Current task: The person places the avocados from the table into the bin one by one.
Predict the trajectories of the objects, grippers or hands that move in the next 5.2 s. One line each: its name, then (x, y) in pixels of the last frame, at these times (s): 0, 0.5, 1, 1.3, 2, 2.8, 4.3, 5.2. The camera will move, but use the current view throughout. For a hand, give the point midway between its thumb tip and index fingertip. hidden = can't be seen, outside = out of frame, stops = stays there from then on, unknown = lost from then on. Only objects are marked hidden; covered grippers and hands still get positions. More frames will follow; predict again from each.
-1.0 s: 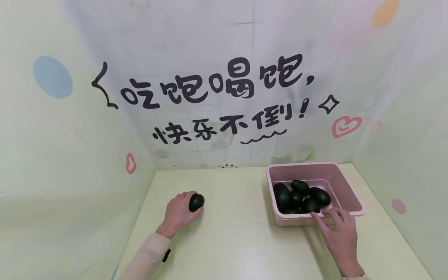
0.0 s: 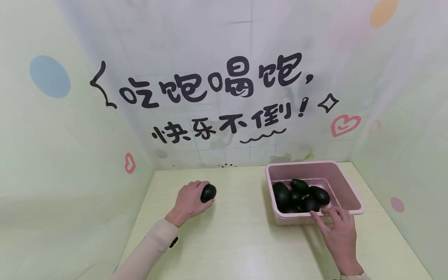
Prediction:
dark green avocado: (208, 193) (211, 191) (214, 191) (220, 192) (231, 190) (248, 185) (274, 185) (286, 183)
left hand: (205, 192) (208, 190) (212, 189) (217, 190) (227, 189) (244, 185) (269, 185) (282, 182)

